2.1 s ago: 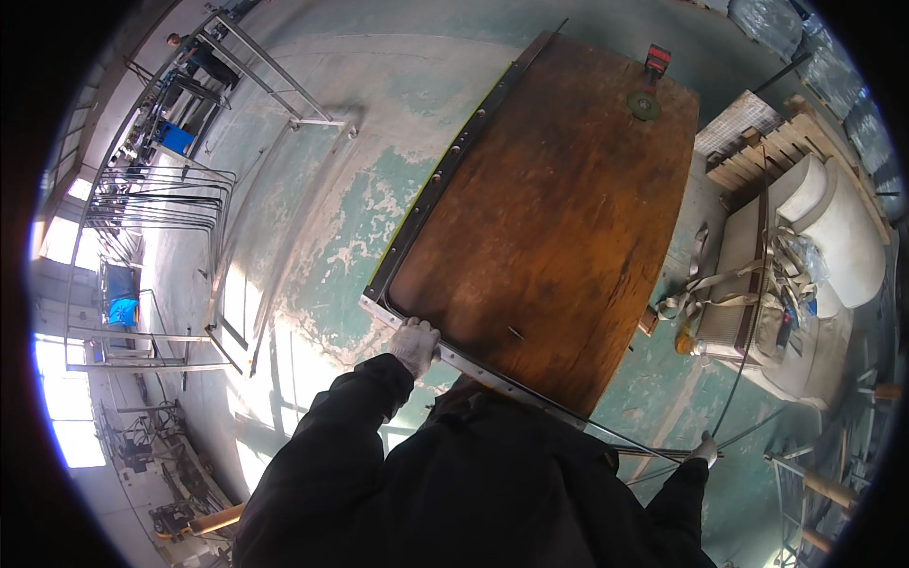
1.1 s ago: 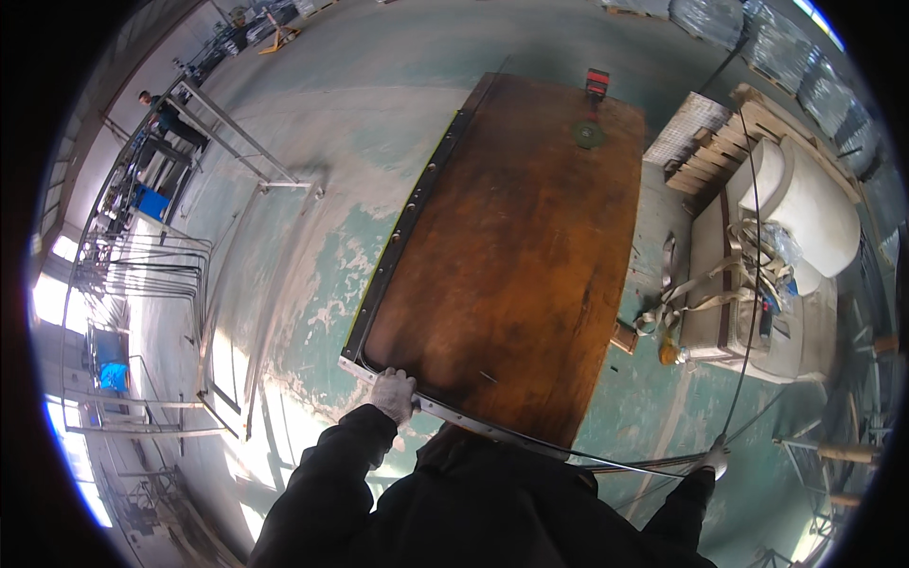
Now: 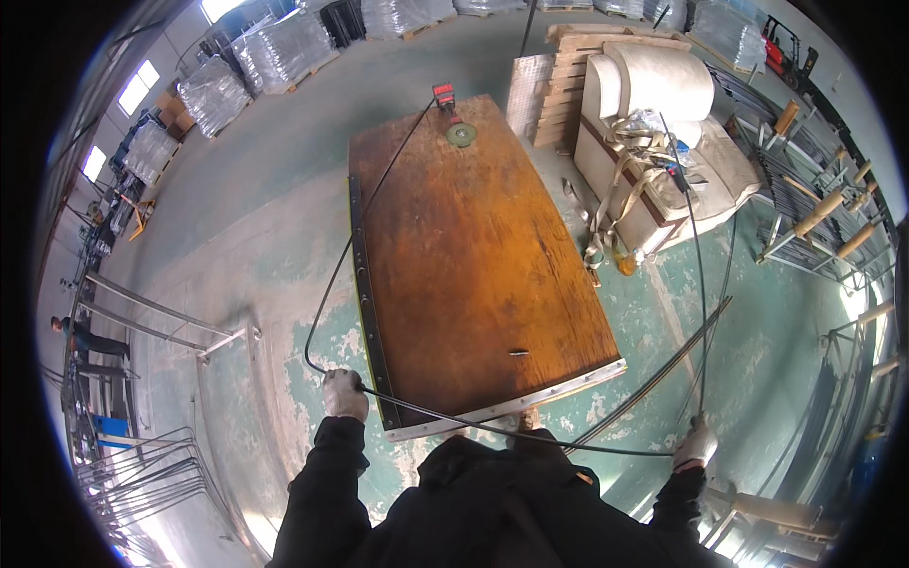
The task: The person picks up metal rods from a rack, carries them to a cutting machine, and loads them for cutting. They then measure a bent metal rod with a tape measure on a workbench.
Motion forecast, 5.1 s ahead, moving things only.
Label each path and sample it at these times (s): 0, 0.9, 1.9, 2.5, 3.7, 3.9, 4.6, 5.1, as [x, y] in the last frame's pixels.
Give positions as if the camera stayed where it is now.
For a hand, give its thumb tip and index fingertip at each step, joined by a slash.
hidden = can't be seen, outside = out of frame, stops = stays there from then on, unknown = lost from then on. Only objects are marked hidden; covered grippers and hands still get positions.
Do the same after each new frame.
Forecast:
U-shaped bent black metal rod: [504, 432] [340, 390] hidden hidden hidden hidden hidden hidden
left hand: [356, 385]/[358, 385] [313, 358]/[314, 346] outside outside unknown
right hand: [708, 412]/[691, 421] [438, 453]/[431, 451] outside outside/[294, 567] unknown

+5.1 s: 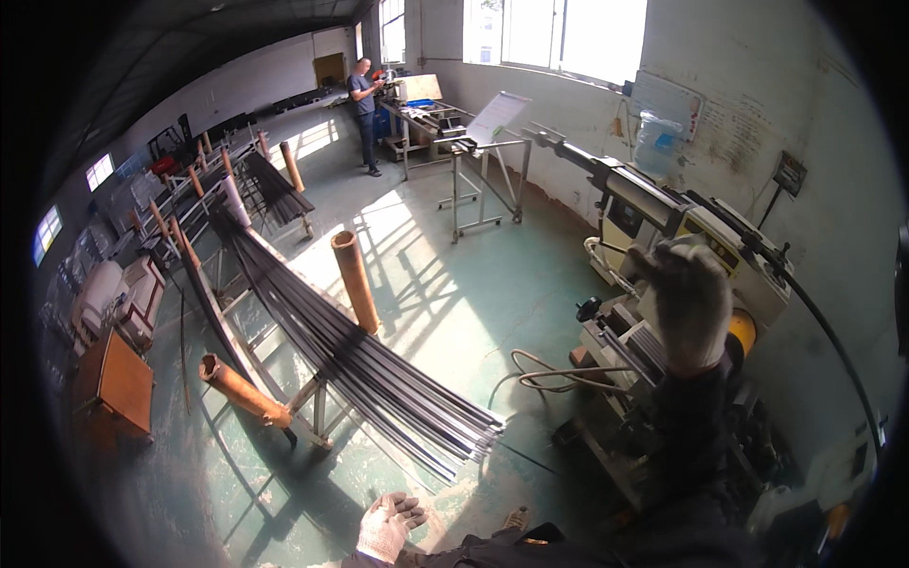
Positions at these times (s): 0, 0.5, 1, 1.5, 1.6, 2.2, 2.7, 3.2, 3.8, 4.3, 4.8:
green tape measure: hidden [234, 520] [150, 489] [112, 473] [104, 467] hidden hidden hidden hidden hidden hidden
left hand: [384, 501]/[401, 499] [215, 517]/[237, 508] [156, 488]/[149, 479] [113, 468]/[112, 465] [104, 463]/[106, 460] [95, 485]/[98, 491] unknown
right hand: [710, 257]/[694, 258] [234, 515]/[246, 519] [147, 478]/[155, 478] [107, 463]/[112, 465] [101, 462]/[106, 463] [82, 418]/[85, 419] [75, 413]/[79, 420] [82, 404]/[85, 412] [79, 424]/[81, 429] [81, 425]/[83, 429] [85, 437]/[88, 442]

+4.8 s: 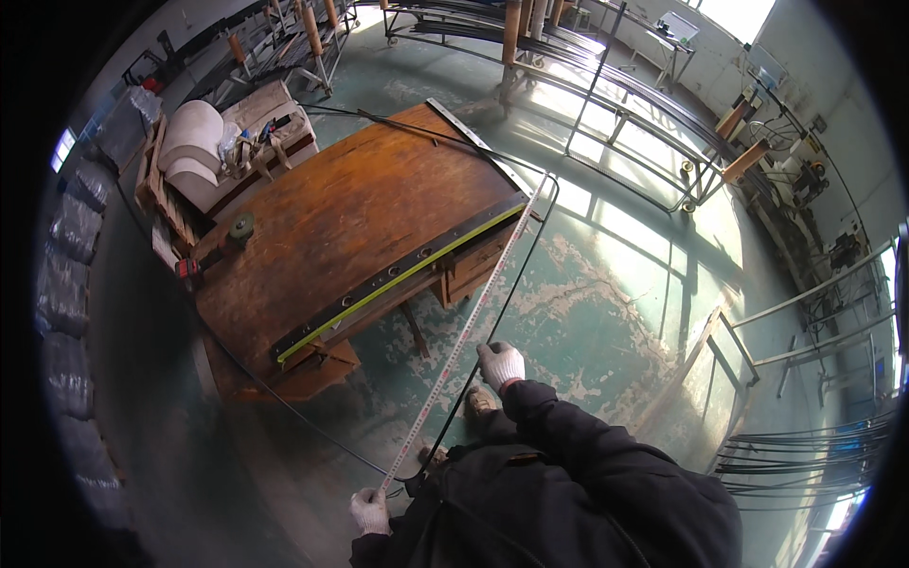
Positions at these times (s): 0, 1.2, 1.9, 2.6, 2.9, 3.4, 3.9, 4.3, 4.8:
U-shaped bent black metal rod: [491, 338] [483, 363] [486, 359] stops
right hand: [481, 345]/[487, 353] [471, 375]/[471, 381] [474, 375]/[474, 381] stops

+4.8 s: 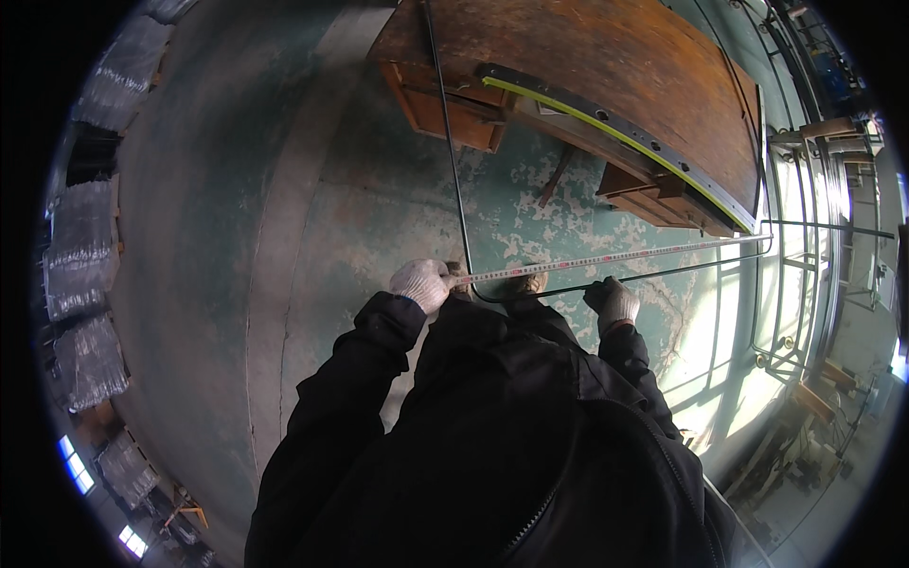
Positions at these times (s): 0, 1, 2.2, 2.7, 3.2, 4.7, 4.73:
right hand: [611, 277]/[603, 281] [593, 287]/[596, 289] [608, 278]/[602, 282] stops

